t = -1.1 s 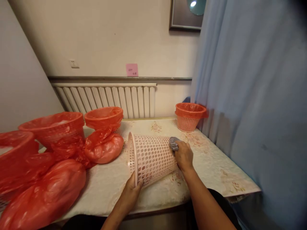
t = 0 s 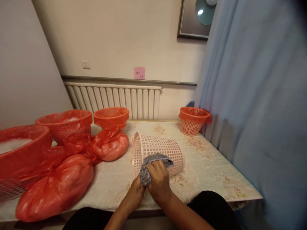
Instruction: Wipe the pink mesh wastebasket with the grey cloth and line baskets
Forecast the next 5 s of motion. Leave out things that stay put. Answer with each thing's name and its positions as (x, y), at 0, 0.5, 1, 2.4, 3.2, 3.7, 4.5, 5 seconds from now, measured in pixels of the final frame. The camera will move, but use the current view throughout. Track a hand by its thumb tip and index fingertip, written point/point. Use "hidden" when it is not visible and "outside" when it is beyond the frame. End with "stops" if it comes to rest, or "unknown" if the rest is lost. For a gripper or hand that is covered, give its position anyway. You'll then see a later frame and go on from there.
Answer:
pink mesh wastebasket: (157, 157) (155, 164) (155, 165) (154, 166) (155, 161) (156, 160) (156, 156) (155, 152)
grey cloth: (153, 166) (150, 155) (151, 167) (153, 150) (149, 174) (150, 162) (183, 165) (180, 163)
left hand: (150, 178)/(154, 175) (147, 188)/(151, 176) (148, 183)/(149, 168) (145, 184)/(148, 173) (145, 180)/(149, 175) (146, 179)/(148, 171) (145, 170)/(146, 162) (146, 163)/(146, 160)
right hand: (150, 175)/(145, 170) (152, 162)/(144, 156) (151, 177)/(144, 169) (155, 158)/(147, 150) (148, 183)/(142, 177) (149, 176)/(142, 165) (187, 162)/(183, 154) (182, 155)/(179, 150)

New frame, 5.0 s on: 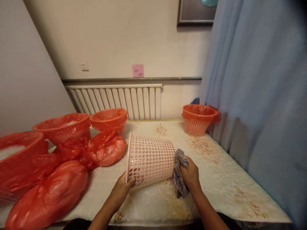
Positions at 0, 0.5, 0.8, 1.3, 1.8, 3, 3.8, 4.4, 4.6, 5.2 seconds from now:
pink mesh wastebasket: (150, 160) (151, 158) (151, 157) (151, 164) (143, 167) (143, 168) (141, 172) (143, 168) (144, 168) (141, 174)
grey cloth: (180, 172) (180, 177) (181, 179) (185, 178) (176, 177) (132, 163) (163, 156) (137, 174) (134, 166) (140, 165)
left hand: (137, 175)/(140, 170) (136, 175)/(138, 169) (137, 174)/(139, 167) (138, 177)/(139, 170) (133, 187)/(138, 177) (130, 188)/(137, 177) (129, 183)/(133, 167) (132, 183)/(137, 168) (132, 188)/(137, 175) (135, 184)/(137, 165)
right hand: (182, 164)/(179, 157) (183, 168)/(183, 162) (183, 169)/(183, 164) (187, 168)/(188, 162) (178, 172)/(177, 162) (132, 171)/(124, 164) (168, 161)/(161, 158) (136, 186)/(129, 172) (133, 171)/(125, 160) (145, 172)/(134, 166)

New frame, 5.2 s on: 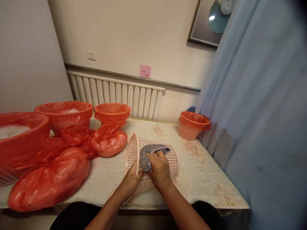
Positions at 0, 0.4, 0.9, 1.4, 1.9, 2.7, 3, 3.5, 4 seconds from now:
grey cloth: (150, 155) (178, 157) (150, 158) (149, 155) (179, 159) (150, 152) (148, 177) (150, 153) (180, 162)
left hand: (146, 170)/(147, 155) (145, 169)/(146, 156) (146, 172)/(147, 160) (148, 170)/(147, 158) (145, 170)/(147, 159) (145, 177)/(147, 166) (145, 177)/(149, 169) (145, 177)/(147, 167) (144, 172)/(147, 161)
right hand: (154, 161)/(145, 156) (183, 162)/(177, 154) (148, 166)/(142, 154) (149, 161)/(142, 153) (182, 162)/(178, 155) (149, 159)/(141, 152) (145, 186)/(140, 174) (150, 160)/(142, 152) (183, 163)/(179, 155)

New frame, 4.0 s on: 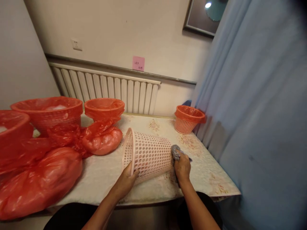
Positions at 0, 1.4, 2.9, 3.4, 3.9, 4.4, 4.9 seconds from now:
grey cloth: (177, 156) (174, 152) (175, 158) (145, 154) (149, 155) (169, 161) (144, 153)
left hand: (140, 169)/(142, 158) (140, 168)/(142, 157) (142, 170)/(144, 158) (141, 176)/(144, 167) (143, 171)/(144, 156) (141, 172)/(144, 158) (141, 178)/(143, 167)
right hand: (179, 157)/(175, 150) (177, 155)/(173, 147) (175, 161)/(172, 153) (145, 164)/(137, 152) (151, 163)/(143, 152) (170, 168)/(166, 157) (144, 162)/(135, 151)

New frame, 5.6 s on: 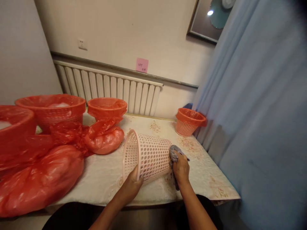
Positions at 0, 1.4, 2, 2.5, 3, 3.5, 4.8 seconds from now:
pink mesh wastebasket: (147, 157) (146, 157) (148, 158) (148, 159) (147, 158) (146, 157) (134, 151)
grey cloth: (176, 155) (172, 153) (148, 160) (149, 163) (175, 160) (150, 166) (169, 150)
left hand: (144, 176)/(147, 161) (144, 176)/(148, 161) (146, 178)/(149, 168) (147, 175)/(149, 162) (144, 180)/(148, 166) (144, 177)/(148, 164) (136, 167)/(144, 152)
right hand: (177, 160)/(173, 151) (176, 157)/(170, 148) (149, 172)/(140, 154) (148, 173)/(140, 160) (179, 163)/(174, 152) (150, 179)/(143, 160) (169, 143)/(166, 138)

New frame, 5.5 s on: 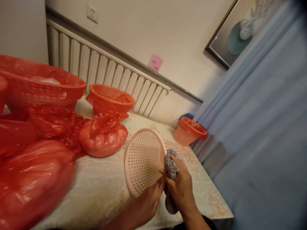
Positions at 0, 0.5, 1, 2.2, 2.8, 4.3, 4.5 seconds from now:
pink mesh wastebasket: (153, 162) (163, 171) (168, 171) (166, 169) (168, 170) (158, 166) (158, 166)
grey cloth: (171, 171) (197, 186) (206, 197) (176, 160) (182, 182) (162, 159) (171, 165)
left hand: (157, 198)/(170, 174) (135, 163)/(128, 151) (140, 173)/(141, 176) (143, 177)/(145, 178) (143, 179)/(144, 179) (135, 170)/(141, 160) (136, 171)/(141, 159)
right hand: (165, 168)/(169, 155) (192, 181)/(190, 172) (203, 177)/(199, 171) (168, 162)/(164, 155) (195, 175)/(194, 174) (157, 158)/(155, 154) (177, 158)/(175, 153)

